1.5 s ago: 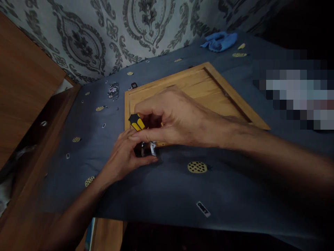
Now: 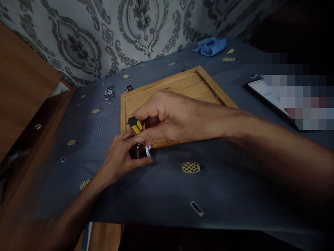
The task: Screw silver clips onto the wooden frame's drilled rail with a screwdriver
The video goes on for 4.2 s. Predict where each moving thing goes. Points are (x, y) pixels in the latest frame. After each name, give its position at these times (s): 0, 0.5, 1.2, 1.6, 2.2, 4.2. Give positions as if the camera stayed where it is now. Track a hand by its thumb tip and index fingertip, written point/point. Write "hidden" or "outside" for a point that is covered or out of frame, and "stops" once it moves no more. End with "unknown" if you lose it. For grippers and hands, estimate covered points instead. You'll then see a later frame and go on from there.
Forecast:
yellow and black screwdriver: (138, 129) (135, 128) (139, 122) (139, 122) (138, 122) (134, 130)
right hand: (134, 141)/(152, 141) (130, 140)/(151, 137) (132, 128)/(157, 123) (134, 130)/(157, 127) (128, 131)/(146, 129) (132, 136)/(136, 140)

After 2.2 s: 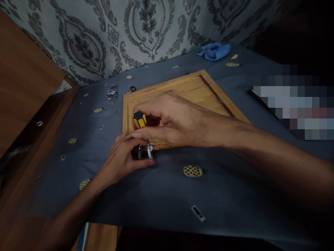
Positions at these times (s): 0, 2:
yellow and black screwdriver: (142, 124) (138, 132)
right hand: (131, 133)/(150, 131) (135, 138)/(139, 141)

